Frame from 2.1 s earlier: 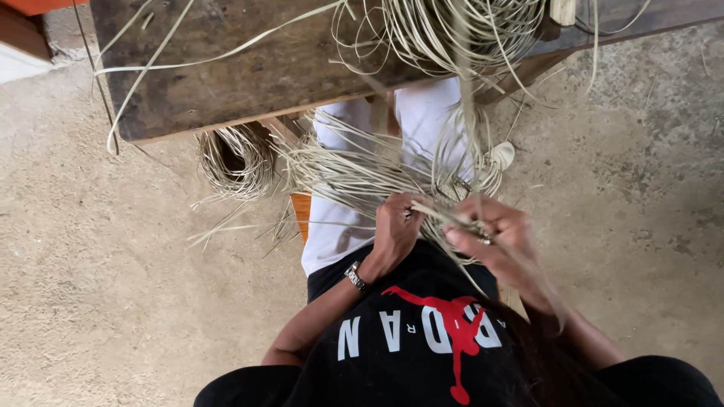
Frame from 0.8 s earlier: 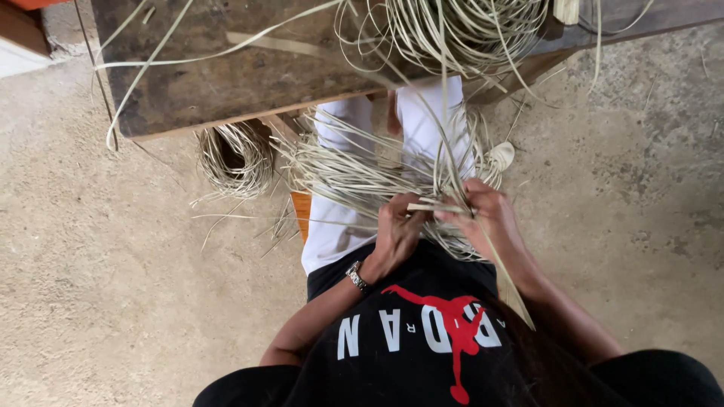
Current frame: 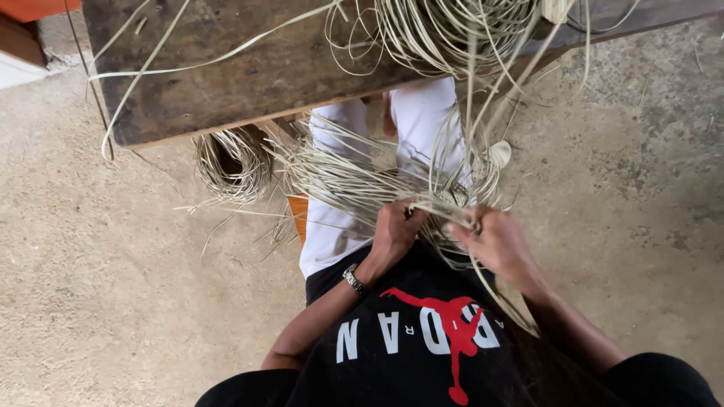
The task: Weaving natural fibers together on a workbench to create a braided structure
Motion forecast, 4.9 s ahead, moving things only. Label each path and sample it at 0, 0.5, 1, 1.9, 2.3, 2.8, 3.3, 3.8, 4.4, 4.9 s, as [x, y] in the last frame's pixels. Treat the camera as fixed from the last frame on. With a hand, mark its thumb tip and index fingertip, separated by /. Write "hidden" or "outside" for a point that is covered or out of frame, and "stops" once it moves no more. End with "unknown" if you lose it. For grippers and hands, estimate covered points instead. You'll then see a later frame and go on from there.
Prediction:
partly woven bundle of pale fiber strands: [416, 194] [414, 191] [411, 190] [420, 182] [431, 183] [431, 184] [418, 186] [410, 193] [405, 179] [415, 178]
left hand: [427, 203]/[424, 220] [435, 218]/[430, 212] [436, 214]/[430, 216] [418, 185]/[412, 184] [423, 183]/[420, 169] [430, 180]/[428, 174] [326, 112]/[330, 108] [186, 64]/[192, 83] [395, 192]/[393, 187] [394, 197]/[399, 187]
right hand: [444, 236]/[469, 245] [433, 196]/[457, 222] [436, 201]/[454, 215] [425, 237]/[459, 240] [400, 259]/[394, 238] [415, 224]/[427, 206] [465, 259]/[458, 253] [503, 314]/[490, 298] [398, 210]/[420, 201] [410, 209]/[416, 211]

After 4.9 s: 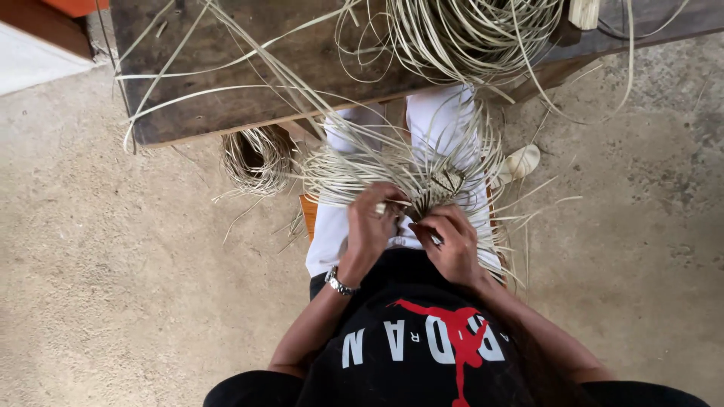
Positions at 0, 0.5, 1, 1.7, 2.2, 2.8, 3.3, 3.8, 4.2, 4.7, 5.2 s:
partly woven bundle of pale fiber strands: [421, 190] [426, 187] [425, 188] [424, 186] [418, 191] [412, 186] [425, 191] [409, 180] [415, 195] [424, 192] [419, 196]
left hand: [399, 207]/[404, 197] [423, 189]/[420, 201] [428, 194]/[422, 211] [420, 193]/[406, 218] [427, 199]/[420, 216] [420, 198]/[421, 200] [427, 189]/[416, 204] [421, 191]/[417, 191] [337, 72]/[346, 88] [270, 162]/[247, 145] [408, 206]/[396, 211]
right hand: [413, 221]/[420, 225] [433, 208]/[427, 209] [432, 212]/[433, 209] [529, 295]/[529, 297] [454, 194]/[452, 193] [420, 190]/[422, 192] [326, 337]/[302, 342] [420, 240]/[433, 228] [438, 239]/[445, 244] stops

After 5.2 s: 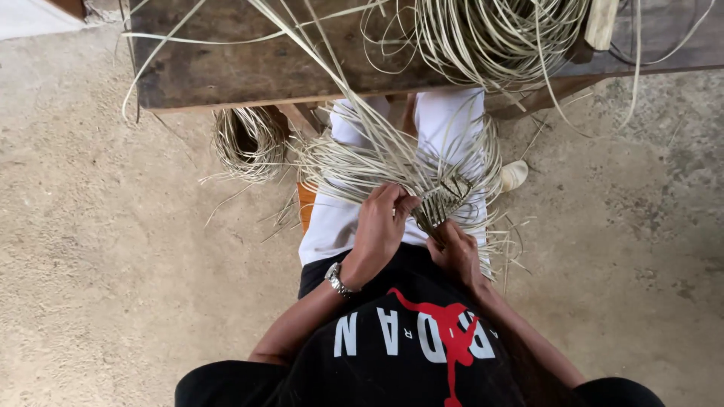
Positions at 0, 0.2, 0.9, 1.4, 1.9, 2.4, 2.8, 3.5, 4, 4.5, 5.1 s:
left hand: [420, 199]/[407, 203] [413, 195]/[404, 196] [415, 203]/[415, 207] [426, 211]/[425, 210] [427, 208]/[427, 208] [419, 210]/[423, 207] [425, 202]/[426, 196] [424, 211]/[421, 205] [414, 205]/[415, 204] [415, 212]/[421, 202] [422, 205]/[429, 210]
right hand: [434, 234]/[441, 242] [432, 235]/[442, 239] [460, 213]/[471, 194] [448, 205]/[442, 201] [483, 184]/[470, 149] [416, 212]/[436, 202] [439, 223]/[430, 218] [426, 207]/[424, 212] [410, 210]/[420, 183] [421, 211]/[426, 205] [431, 222]/[436, 224]

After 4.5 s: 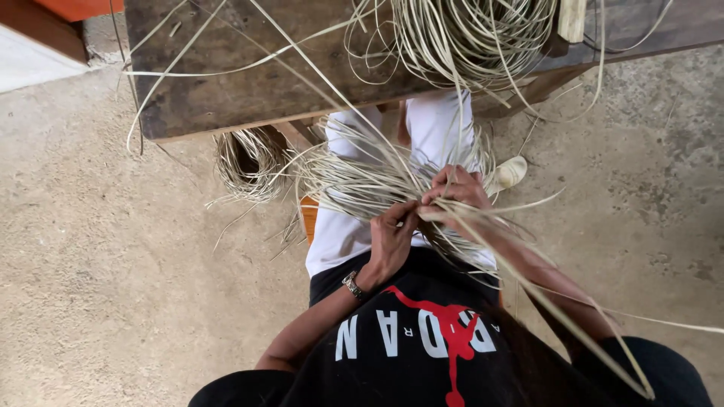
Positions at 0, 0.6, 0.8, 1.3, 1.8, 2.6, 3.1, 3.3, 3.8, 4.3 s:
partly woven bundle of pale fiber strands: [416, 194] [422, 195] [421, 198] [417, 201] [422, 201] [426, 202] [427, 203] stops
left hand: [415, 210]/[420, 201] [420, 203]/[427, 207] [433, 208]/[435, 217] [418, 212]/[419, 222] [431, 207]/[438, 212] [440, 205]/[442, 220] [430, 218]/[432, 207] [436, 207]/[442, 215] [435, 218]/[442, 221] [432, 203]/[424, 214]
right hand: [419, 209]/[424, 203] [430, 218]/[435, 220] [439, 233]/[432, 221] [422, 199]/[430, 199] [443, 225]/[435, 218] [443, 220]/[442, 223] [434, 202]/[435, 202] [446, 215]/[443, 218] [444, 205]/[439, 209] [445, 201]/[446, 202]

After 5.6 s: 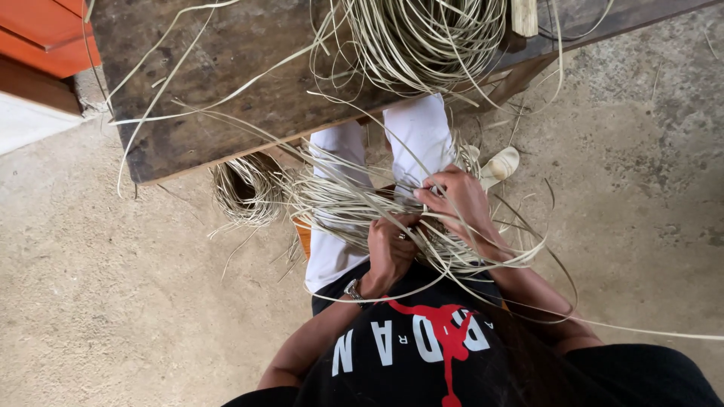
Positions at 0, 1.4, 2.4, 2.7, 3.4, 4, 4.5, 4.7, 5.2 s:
partly woven bundle of pale fiber strands: [405, 210] [408, 200] [394, 194] [402, 197] [390, 198] [393, 201] [395, 200] [396, 197] [415, 203]
left hand: [416, 235]/[417, 224] [348, 166]/[356, 164] [391, 200]/[381, 197] [405, 193]/[392, 219] [411, 203]/[408, 205] [414, 199]/[411, 212] [406, 199]/[405, 212] [407, 196]/[406, 211] [416, 199]/[408, 204]
right hand: [415, 194]/[425, 192] [452, 244]/[462, 238] [401, 229]/[418, 218] [400, 234]/[418, 240] [388, 203]/[384, 205] [399, 215]/[412, 205] [394, 210]/[399, 200] [396, 201]/[405, 197] [310, 337]/[306, 336]

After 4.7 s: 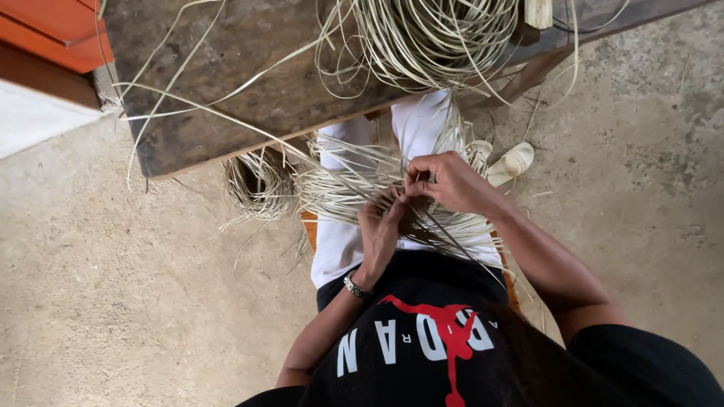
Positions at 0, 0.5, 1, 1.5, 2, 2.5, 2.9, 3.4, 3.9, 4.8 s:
partly woven bundle of pale fiber strands: [403, 194] [423, 200] [418, 195] [414, 197] [411, 195] [398, 201] [393, 209] [391, 208] [396, 206] [398, 205]
left hand: [415, 193]/[413, 209] [424, 196]/[416, 202] [385, 247]/[382, 252] [401, 200]/[394, 208] [403, 207]/[404, 213] [396, 212]/[404, 217] [406, 221]/[410, 225] [406, 223]/[409, 226] [404, 225]/[409, 230] [411, 226]/[414, 223]
right hand: [402, 199]/[412, 194] [314, 332]/[310, 330] [408, 232]/[423, 228] [411, 230]/[413, 237] [414, 227]/[418, 233] [433, 215]/[421, 201] [446, 154]/[448, 161] [408, 239]/[411, 218] [410, 229]/[415, 212] [413, 227]/[413, 232]

